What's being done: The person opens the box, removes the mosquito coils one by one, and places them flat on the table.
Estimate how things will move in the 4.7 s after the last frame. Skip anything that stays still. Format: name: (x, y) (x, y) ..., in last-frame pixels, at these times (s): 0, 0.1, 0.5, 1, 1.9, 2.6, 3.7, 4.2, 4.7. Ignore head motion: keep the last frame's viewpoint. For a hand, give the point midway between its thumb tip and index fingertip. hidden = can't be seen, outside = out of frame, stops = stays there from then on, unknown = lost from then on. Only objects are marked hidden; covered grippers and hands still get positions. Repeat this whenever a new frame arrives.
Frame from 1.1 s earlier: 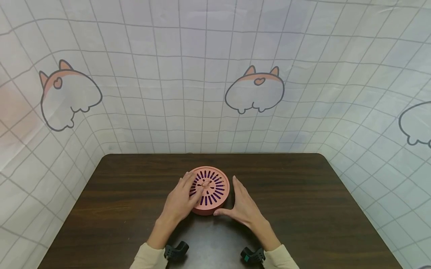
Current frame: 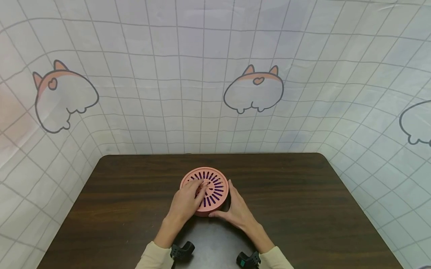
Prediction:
pink slotted round lid: (204, 188) (204, 188) (205, 188) (205, 188) (205, 186) (193, 183) (170, 181) (161, 181) (155, 182)
left hand: (206, 182) (206, 182) (205, 182) (205, 182) (206, 180) (194, 177) (171, 175) (161, 175) (156, 176)

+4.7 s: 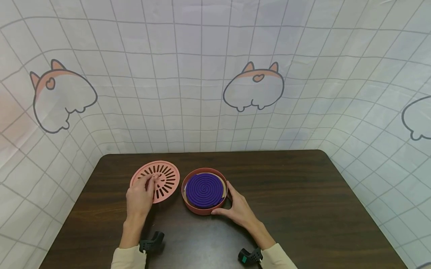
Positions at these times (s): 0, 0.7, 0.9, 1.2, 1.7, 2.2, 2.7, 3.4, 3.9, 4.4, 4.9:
left hand: (156, 175) (154, 180) (154, 181) (154, 182) (154, 183) (152, 180) (152, 170) (162, 172) (174, 178) (182, 182) (184, 184)

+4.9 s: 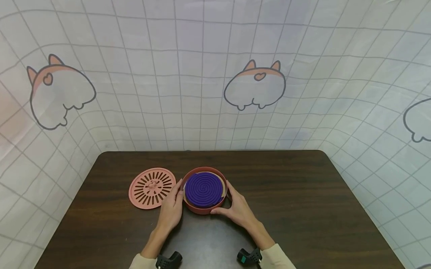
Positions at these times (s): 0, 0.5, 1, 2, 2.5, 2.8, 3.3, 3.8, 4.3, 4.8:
right hand: (218, 191) (220, 191) (219, 183) (211, 174) (210, 177) (210, 177) (211, 176) (213, 175) (215, 177) (214, 180)

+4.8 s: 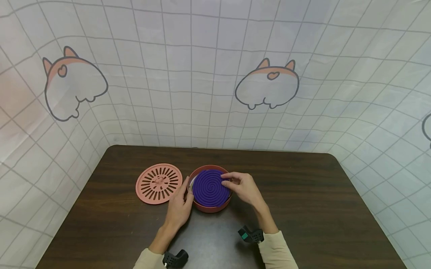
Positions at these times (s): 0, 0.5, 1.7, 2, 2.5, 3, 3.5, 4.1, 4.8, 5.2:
purple mosquito coil: (211, 188) (211, 187) (220, 175) (224, 172) (229, 168) (238, 163) (245, 163) (250, 161) (256, 161) (256, 162)
right hand: (221, 179) (221, 179) (231, 170) (235, 168) (240, 165) (249, 162) (255, 162) (258, 160) (263, 161) (263, 161)

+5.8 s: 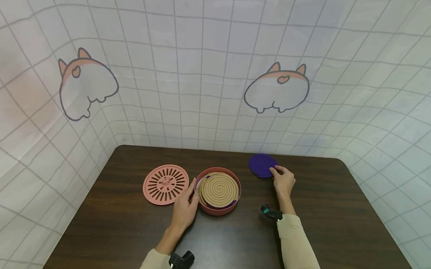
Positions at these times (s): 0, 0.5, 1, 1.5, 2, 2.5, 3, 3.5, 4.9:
right hand: (270, 166) (272, 165) (272, 159) (267, 160) (259, 158) (248, 160) (239, 165) (231, 171) (225, 177)

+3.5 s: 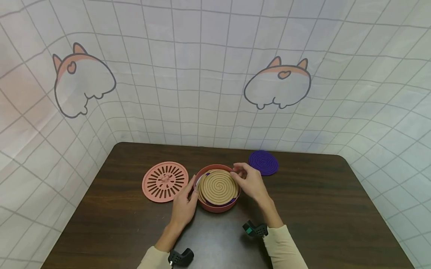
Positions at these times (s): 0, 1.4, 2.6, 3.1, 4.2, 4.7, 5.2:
tan mosquito coil: (219, 187) (218, 187) (217, 188) (216, 188) (219, 185) (225, 177) (234, 172)
right hand: (231, 169) (224, 174) (221, 175) (222, 175) (226, 178) (233, 172) (242, 168)

